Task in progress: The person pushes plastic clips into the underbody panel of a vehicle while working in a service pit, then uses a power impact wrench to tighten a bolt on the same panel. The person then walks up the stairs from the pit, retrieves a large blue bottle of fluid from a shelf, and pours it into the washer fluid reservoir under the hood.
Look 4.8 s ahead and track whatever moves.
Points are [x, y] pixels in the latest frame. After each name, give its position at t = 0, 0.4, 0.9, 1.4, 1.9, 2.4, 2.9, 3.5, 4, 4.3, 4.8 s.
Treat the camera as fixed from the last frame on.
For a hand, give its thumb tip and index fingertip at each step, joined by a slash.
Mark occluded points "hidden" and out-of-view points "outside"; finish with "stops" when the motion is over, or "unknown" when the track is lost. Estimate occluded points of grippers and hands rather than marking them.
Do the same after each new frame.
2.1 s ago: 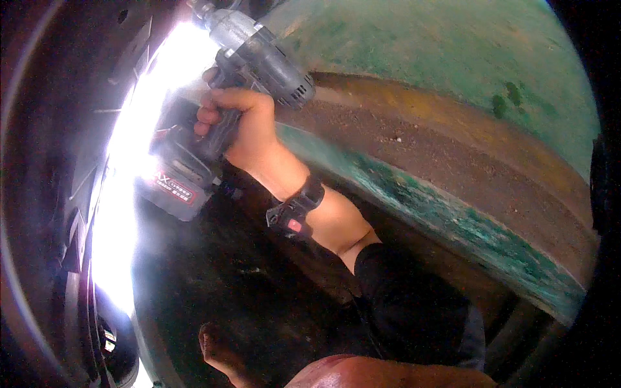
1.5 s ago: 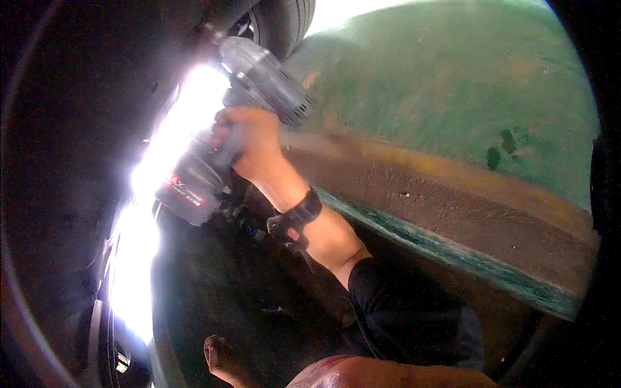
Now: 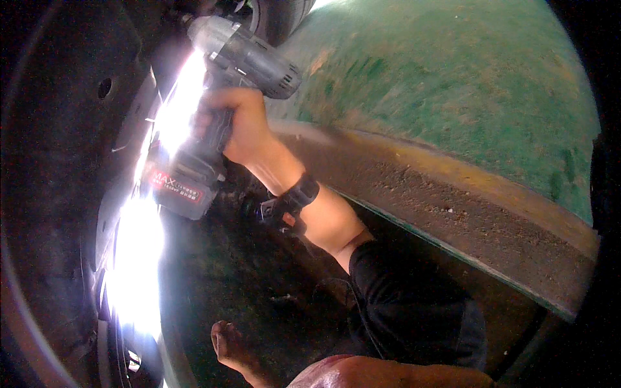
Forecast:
grey cordless impact wrench: [225, 87] [225, 86] [229, 83] [241, 125] [223, 151] [204, 143] [197, 147] [197, 145] [223, 185] [221, 241] [225, 324]
short metal socket: [180, 17] [179, 17] hidden hidden hidden hidden hidden hidden hidden [181, 241] [200, 327]
left hand: [223, 328]/[225, 322] [228, 330]/[227, 322] [230, 331]/[231, 323] [241, 331]/[240, 323] [248, 339]/[249, 333] [232, 334]/[232, 329] [229, 327]/[229, 323] [230, 324]/[228, 320] [248, 331]/[244, 327] [267, 341]/[265, 338] [228, 316]/[223, 333]
right hand: [210, 95]/[203, 88] [211, 90]/[203, 80] [214, 86]/[205, 82] [227, 126]/[217, 123] [211, 153]/[205, 147] [201, 134]/[195, 136] [194, 133]/[186, 129] [194, 128]/[190, 127] [219, 188]/[211, 181] [219, 255]/[211, 250] [245, 324]/[226, 322]

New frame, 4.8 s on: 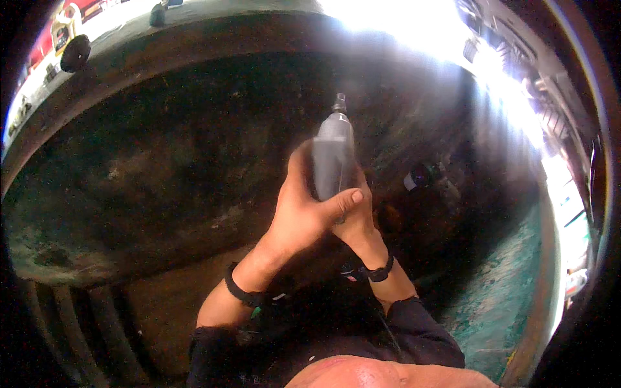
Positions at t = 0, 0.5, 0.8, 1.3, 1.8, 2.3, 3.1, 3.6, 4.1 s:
grey cordless impact wrench: [334, 160] [342, 135] [283, 49] outside outside outside [381, 47] [392, 34] [390, 30]
short metal socket: [341, 100] [378, 64] hidden hidden hidden hidden hidden hidden hidden
left hand: [357, 200]/[317, 145] [332, 167]/[308, 124] [256, 78]/[241, 66] [182, 36]/[203, 29] [206, 16]/[211, 20] [211, 5]/[218, 11] [308, 188]/[312, 153] [302, 179]/[307, 157] [290, 172]/[295, 152]
right hand: [321, 192]/[335, 157] [334, 159]/[359, 114] [315, 71]/[323, 18] [265, 2]/outside outside outside [383, 66]/[406, 34] [396, 56]/[417, 29] [397, 50]/[416, 30]

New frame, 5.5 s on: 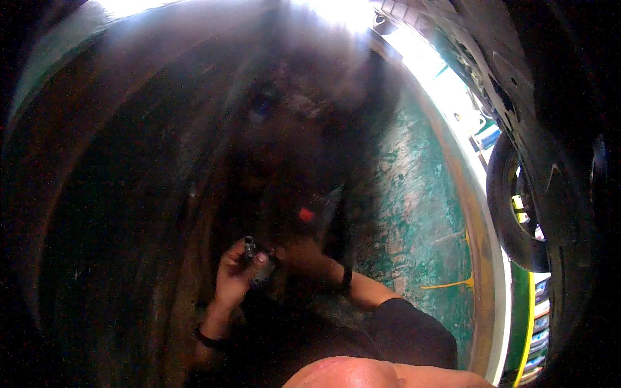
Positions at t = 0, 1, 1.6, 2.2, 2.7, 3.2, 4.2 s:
grey cordless impact wrench: [277, 250] [245, 318] [245, 330] [242, 323] [206, 289] [224, 252] [268, 262]
short metal socket: [249, 244] [203, 270] [175, 316] outside hidden hidden hidden
left hand: [262, 257]/[258, 243] [202, 284]/[211, 279] [178, 333]/[188, 324] outside unknown
right hand: [278, 258]/[266, 240] [255, 314]/[238, 287] [249, 306]/[225, 307] [237, 315]/[213, 318] [206, 282]/[196, 284] [230, 267]/[227, 259] [263, 282]/[252, 266]

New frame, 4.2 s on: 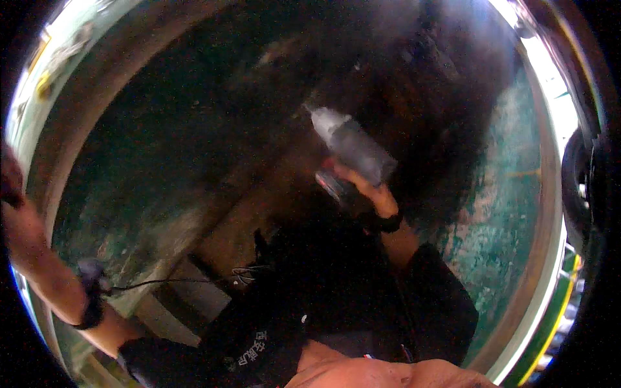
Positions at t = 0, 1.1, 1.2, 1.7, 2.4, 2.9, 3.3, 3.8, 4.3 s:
grey cordless impact wrench: [351, 153] [365, 140] [356, 133] [396, 35] outside outside outside outside outside
silver metal socket: hidden hidden [350, 57] outside hidden hidden hidden hidden outside
right hand: [336, 169]/[333, 151] [370, 129]/[362, 124] [369, 124]/[362, 119] [401, 39]/[403, 27] outside outside outside outside outside

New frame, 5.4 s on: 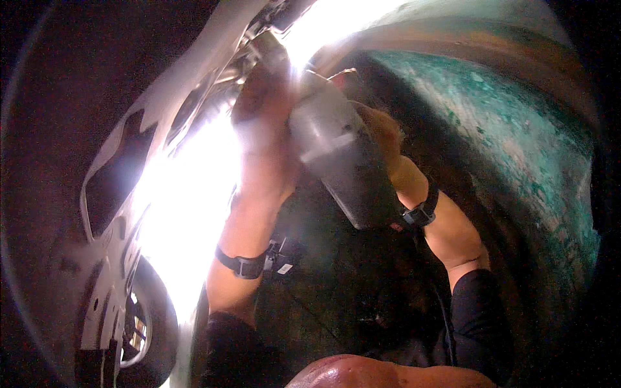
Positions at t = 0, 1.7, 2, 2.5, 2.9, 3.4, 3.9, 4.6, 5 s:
grey cordless impact wrench: [342, 150] [403, 26] [405, 26] [411, 34] [418, 79] [379, 276] [371, 359] outside hidden
silver metal socket: [269, 50] hidden hidden hidden hidden [310, 264] [304, 374] hidden hidden
left hand: [295, 87]/[294, 65] [265, 193]/[263, 158] [260, 229]/[270, 213] [268, 236]/[276, 225] [278, 228]/[290, 213] [288, 262]/[309, 242] [306, 371]/[303, 367] unknown
right hand: [326, 126]/[329, 104] [353, 55]/[353, 28] [349, 54]/[352, 21] [344, 58]/[340, 24] [363, 72]/[363, 33] [374, 272]/[370, 250] [369, 370]/[357, 362] outside unknown

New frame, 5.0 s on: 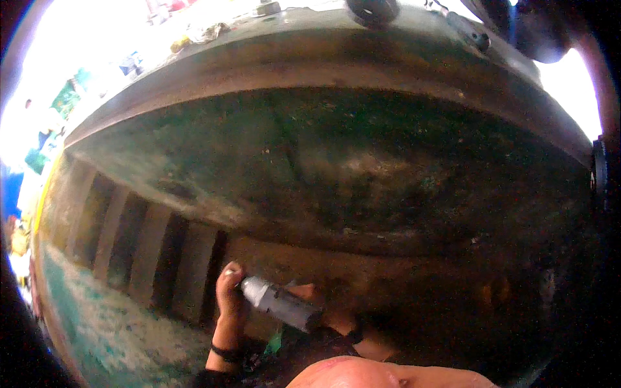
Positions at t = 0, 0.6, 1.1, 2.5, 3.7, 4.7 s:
grey cordless impact wrench: [281, 304] [223, 265] [128, 109] [178, 35] stops
silver metal socket: [231, 273] [131, 255] [107, 233] hidden hidden hidden
round dark-rimmed metal part: hidden hidden hidden outside [136, 46] [136, 46]
left hand: [236, 276]/[237, 277] [124, 243]/[130, 248] [106, 225]/[106, 222] [130, 65]/[136, 63] [129, 80]/[126, 55] [118, 84]/[113, 67]
right hand: [304, 316]/[296, 306] [211, 268]/[201, 255] [106, 120]/[116, 108] outside outside outside

